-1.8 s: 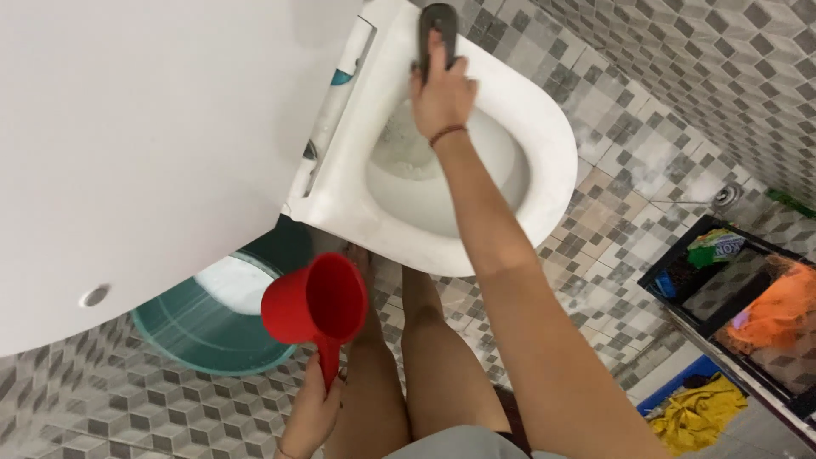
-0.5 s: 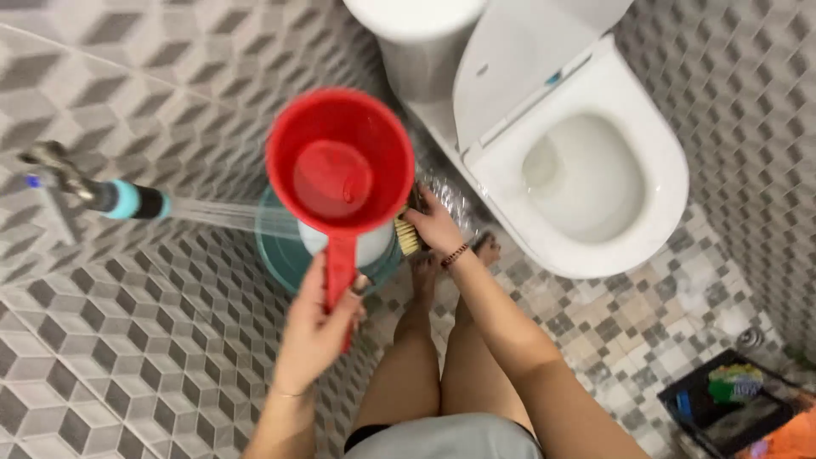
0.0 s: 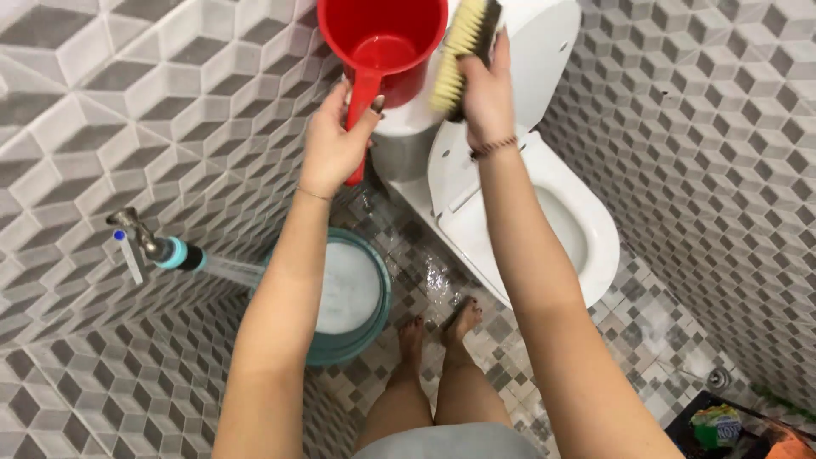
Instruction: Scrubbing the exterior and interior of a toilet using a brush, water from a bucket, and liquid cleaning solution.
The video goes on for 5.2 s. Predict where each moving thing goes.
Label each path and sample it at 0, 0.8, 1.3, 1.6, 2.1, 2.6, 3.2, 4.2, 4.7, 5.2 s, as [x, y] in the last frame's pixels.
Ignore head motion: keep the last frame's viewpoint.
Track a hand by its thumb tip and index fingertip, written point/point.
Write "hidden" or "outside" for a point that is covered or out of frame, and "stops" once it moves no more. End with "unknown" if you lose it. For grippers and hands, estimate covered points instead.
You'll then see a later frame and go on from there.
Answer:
red plastic water dipper: [380, 45] [360, 23] hidden hidden hidden hidden hidden [386, 74] hidden hidden
dark scrub brush with yellow bristles: [465, 57] [439, 21] hidden hidden hidden hidden hidden [404, 61] hidden hidden
blue cleaner bottle: hidden hidden outside outside outside outside outside [588, 279] [559, 266] [545, 209]
yellow bottle cap: hidden hidden outside outside outside outside outside [601, 218] [537, 192] [486, 237]
left hand: [375, 108]/[356, 81] [365, 117]/[341, 64] [642, 332]/[659, 300] [790, 415]/[802, 389] outside outside outside [566, 250]/[534, 250] [510, 209]/[498, 230] [455, 257]/[457, 278]
right hand: [464, 67]/[493, 24] [470, 38]/outside outside outside outside outside outside [535, 303]/[549, 273] [529, 268]/[536, 268] [514, 214]/[533, 217]

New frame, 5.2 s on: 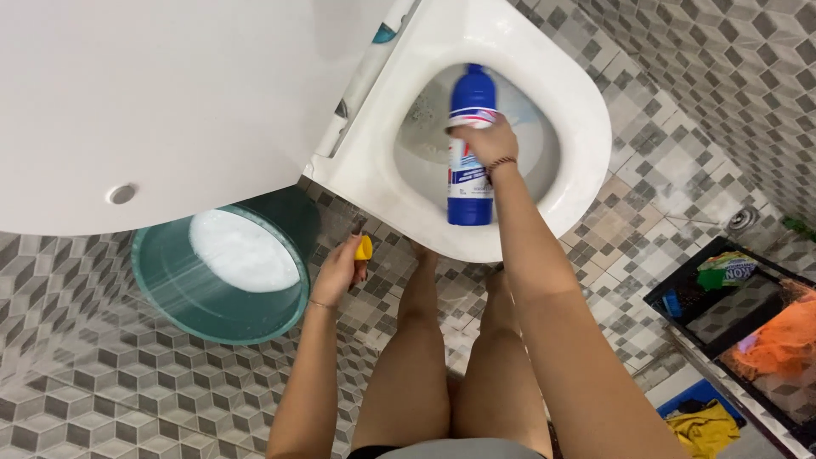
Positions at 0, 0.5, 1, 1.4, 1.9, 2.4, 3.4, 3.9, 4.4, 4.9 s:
blue cleaner bottle: [472, 147] [549, 167] [505, 153] [479, 180] [482, 180] [466, 163] [486, 150] [540, 259] [574, 279] [529, 325]
yellow bottle cap: [363, 247] [360, 248] [357, 261] [359, 268] [365, 280] [351, 285] [372, 289] [372, 289] [378, 299] [373, 298]
left hand: [357, 235]/[370, 257] [356, 236]/[368, 262] [355, 242]/[367, 267] [355, 250]/[364, 279] [358, 256]/[368, 284] [353, 261]/[363, 288] [365, 264]/[373, 289] [365, 260]/[374, 290] [369, 265]/[375, 292] [367, 267]/[375, 291]
right hand: [442, 133]/[481, 118] [504, 189]/[503, 176] [482, 145]/[526, 116] [510, 161]/[490, 161] [451, 162]/[496, 142] [441, 151]/[483, 116] [468, 110]/[496, 113] [525, 217]/[550, 225] [548, 253]/[588, 243] [496, 306]/[527, 277]

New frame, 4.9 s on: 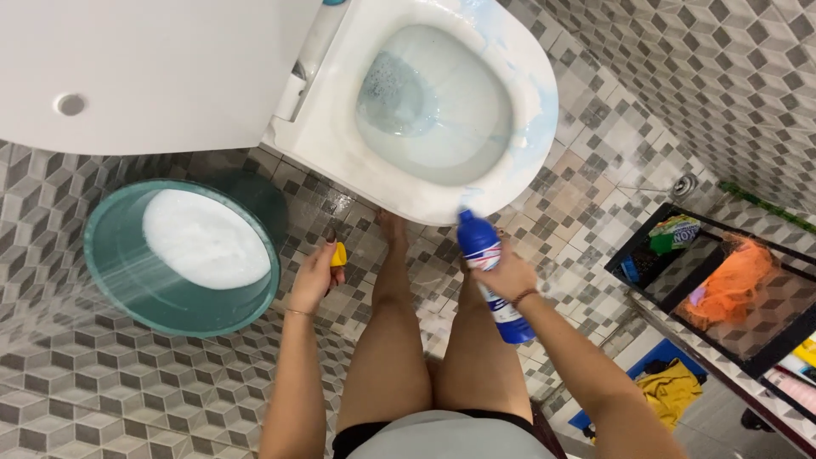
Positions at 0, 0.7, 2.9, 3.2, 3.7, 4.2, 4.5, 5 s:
red plastic water dipper: hidden hidden outside outside outside outside [161, 292] [237, 225]
dark scrub brush with yellow bristles: hidden hidden hidden outside outside [374, 25] [523, 133] [537, 176]
blue cleaner bottle: [493, 277] [387, 191] hidden hidden hidden hidden hidden hidden
yellow bottle cap: [338, 254] [300, 188] hidden hidden hidden hidden hidden hidden
left hand: [334, 239]/[343, 264] [312, 192]/[299, 173] [627, 264]/[611, 226] [358, 284]/[338, 254] [25, 352]/[25, 315] outside [219, 318]/[214, 318] [256, 224]/[269, 229]
right hand: [464, 271]/[491, 243] [366, 204]/[394, 154] unknown

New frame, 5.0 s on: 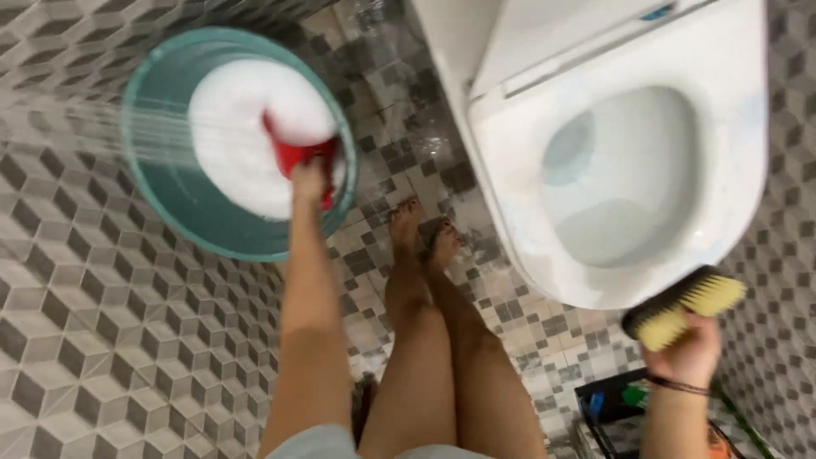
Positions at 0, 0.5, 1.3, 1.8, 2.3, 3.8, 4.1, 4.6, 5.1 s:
red plastic water dipper: [301, 147] [321, 187] [439, 206] [371, 211] [416, 199] [485, 199] [486, 203] [483, 204] [510, 207]
dark scrub brush with yellow bristles: [683, 307] [576, 206] [499, 223] [531, 162] [615, 92] [706, 29] [734, 204] [721, 209] [691, 246]
left hand: [320, 158]/[328, 172] [329, 296]/[329, 255] [424, 289]/[425, 275] [362, 298]/[363, 286] [388, 291]/[394, 273] [472, 298]/[472, 292] [476, 295]/[472, 285] [473, 301]/[470, 294] [496, 305]/[492, 286]
right hand: [682, 310]/[686, 278] [589, 202]/[585, 197] [493, 218]/[496, 217] [523, 166]/[526, 181] [577, 109]/[596, 100] [648, 50]/[701, 23] [707, 186]/[740, 176] [693, 192]/[721, 182] [699, 245]/[688, 233]

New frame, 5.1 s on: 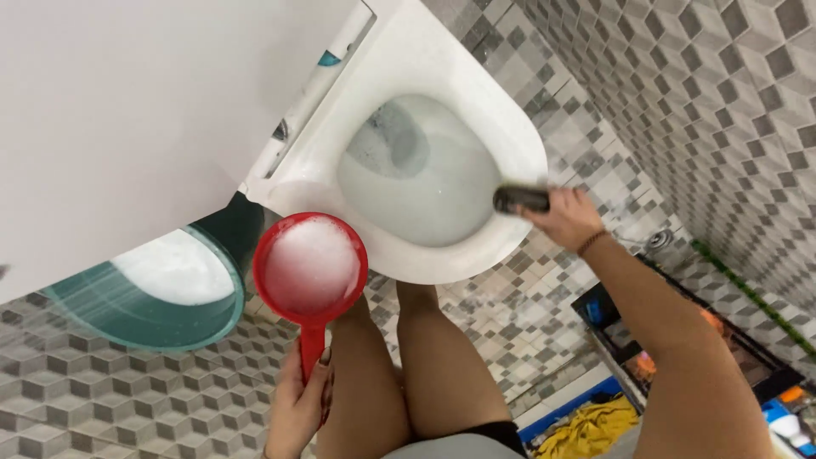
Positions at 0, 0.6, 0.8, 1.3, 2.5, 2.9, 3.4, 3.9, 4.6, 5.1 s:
red plastic water dipper: [310, 274] [336, 257] [349, 250] [351, 248] [283, 288] [282, 292] [265, 281] [255, 278] [224, 284] [258, 274]
dark scrub brush with yellow bristles: [527, 200] [523, 157] [503, 253] [487, 212] [399, 266] [387, 280] [443, 265] [438, 262] [382, 97] [324, 159]
left hand: [326, 356]/[327, 337] [346, 339]/[349, 326] [354, 340]/[351, 317] [344, 339]/[341, 309] [271, 366]/[275, 357] [273, 372]/[270, 338] [274, 370]/[271, 339] [253, 353]/[258, 344] [234, 351]/[241, 347] [272, 339]/[276, 335]
right hand: [526, 202]/[522, 189] [515, 170]/[538, 182] [488, 244]/[499, 243] [473, 234]/[486, 224] [392, 275]/[403, 263] [385, 269]/[376, 289] [422, 262]/[443, 251] [411, 262]/[433, 248] [368, 133]/[378, 104] [334, 168]/[347, 159]

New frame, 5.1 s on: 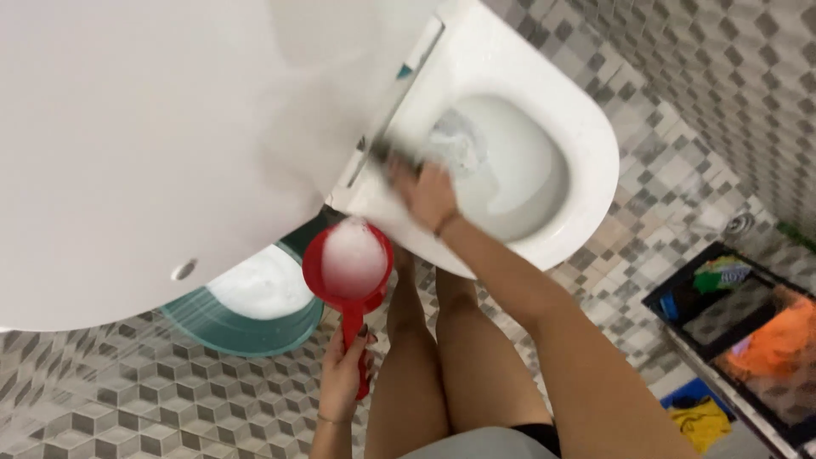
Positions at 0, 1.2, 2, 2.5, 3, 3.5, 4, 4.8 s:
red plastic water dipper: [348, 269] [369, 234] [350, 258] [352, 261] [336, 279] [324, 279] [318, 287] [312, 320]
dark scrub brush with yellow bristles: [396, 161] [464, 85] [456, 80] [546, 81] [464, 79] [421, 233] [612, 265] [666, 365]
white toilet seat: [485, 153] [485, 153] [485, 153] [485, 153] [485, 153] [485, 153] [485, 153] [522, 199]
left hand: [364, 329]/[367, 326] [410, 321]/[399, 294] [374, 332]/[374, 321] [371, 337]/[372, 323] [351, 348]/[352, 335] [335, 347]/[337, 335] [325, 355]/[329, 340] [320, 379]/[324, 367]
right hand: [406, 169]/[417, 160] [437, 114]/[460, 83] [441, 114]/[464, 95] [514, 105]/[548, 82] [461, 107]/[471, 76] [415, 251]/[415, 229] [592, 265]/[626, 262] [634, 370]/[655, 335]

